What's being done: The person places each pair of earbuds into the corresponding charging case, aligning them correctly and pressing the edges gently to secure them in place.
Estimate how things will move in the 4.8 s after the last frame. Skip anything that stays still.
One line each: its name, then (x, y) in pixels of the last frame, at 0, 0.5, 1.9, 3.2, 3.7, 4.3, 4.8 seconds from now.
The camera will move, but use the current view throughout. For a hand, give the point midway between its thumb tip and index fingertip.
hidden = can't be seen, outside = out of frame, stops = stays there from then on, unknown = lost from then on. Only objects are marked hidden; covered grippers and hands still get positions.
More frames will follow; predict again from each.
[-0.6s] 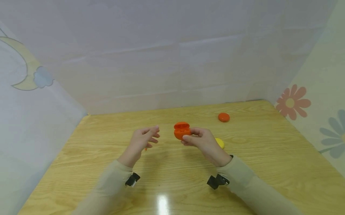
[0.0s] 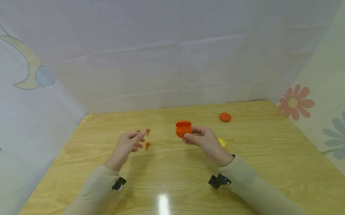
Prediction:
left hand: (148, 134) (141, 139) (136, 141) (137, 138) (139, 137) stops

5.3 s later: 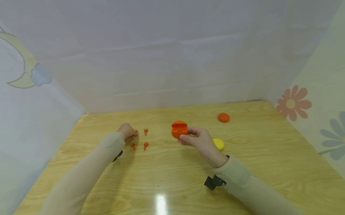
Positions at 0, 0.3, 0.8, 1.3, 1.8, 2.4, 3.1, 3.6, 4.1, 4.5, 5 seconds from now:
orange earbud: (136, 132) (135, 131) (136, 129) (138, 129) (143, 130) (147, 131) (151, 131) (153, 131) (157, 128) (162, 128) (167, 127)
left hand: (140, 136) (139, 136) (141, 134) (144, 134) (149, 135) (153, 136) (158, 137) (161, 137) (165, 134) (170, 133) (175, 133)

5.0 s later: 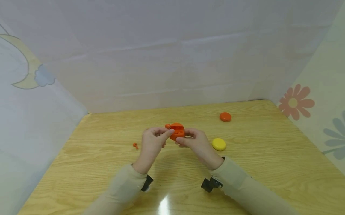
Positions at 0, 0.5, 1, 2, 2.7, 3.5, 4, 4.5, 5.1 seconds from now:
orange earbud: (168, 127) (171, 128) (173, 127) (174, 130) stops
left hand: (176, 132) (179, 134) (178, 132) (169, 131) (155, 132) (150, 134) stops

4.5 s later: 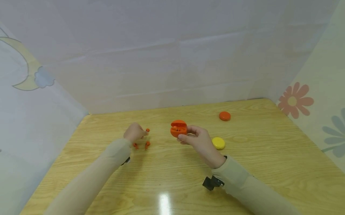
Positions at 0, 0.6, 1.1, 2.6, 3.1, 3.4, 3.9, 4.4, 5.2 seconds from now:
orange earbud: (148, 131) (148, 131) (148, 131) (149, 129) (151, 129) (151, 128) (152, 128) (156, 128) (163, 129)
left hand: (149, 137) (150, 136) (150, 136) (153, 136) (157, 134) (157, 133) (158, 134) (161, 134) (168, 136)

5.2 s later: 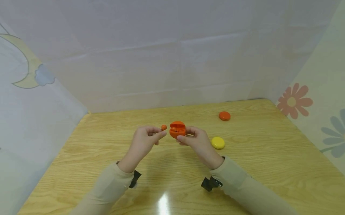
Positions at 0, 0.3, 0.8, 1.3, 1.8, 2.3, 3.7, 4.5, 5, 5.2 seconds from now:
orange charging case: (178, 130) (177, 130) (178, 129) (179, 129) (178, 129) (178, 129) (178, 130) (180, 129) (184, 128) (187, 128)
orange earbud: (164, 128) (166, 128) (170, 127) (175, 127) (177, 128) (178, 126) (180, 129) (183, 128) hidden hidden
left hand: (168, 134) (170, 134) (176, 132) (181, 132) (182, 133) (182, 132) (177, 126) (178, 126) (183, 125) (185, 125)
right hand: (181, 134) (181, 135) (180, 135) (180, 135) (179, 136) (179, 136) (180, 135) (184, 133) (187, 131) (190, 130)

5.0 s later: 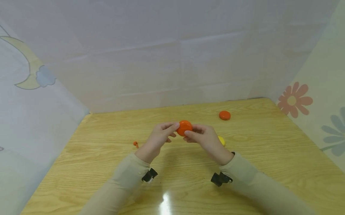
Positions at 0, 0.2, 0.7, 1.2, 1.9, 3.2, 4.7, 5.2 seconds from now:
orange charging case: (184, 128) (187, 127) (191, 122) (199, 121) (207, 121) (214, 122) (214, 128) (214, 129)
left hand: (183, 125) (185, 125) (190, 122) (198, 120) (206, 120) (214, 122) (213, 129) (213, 130)
right hand: (188, 131) (190, 130) (200, 120) (207, 118) (215, 117) (222, 121) (223, 126) (222, 127)

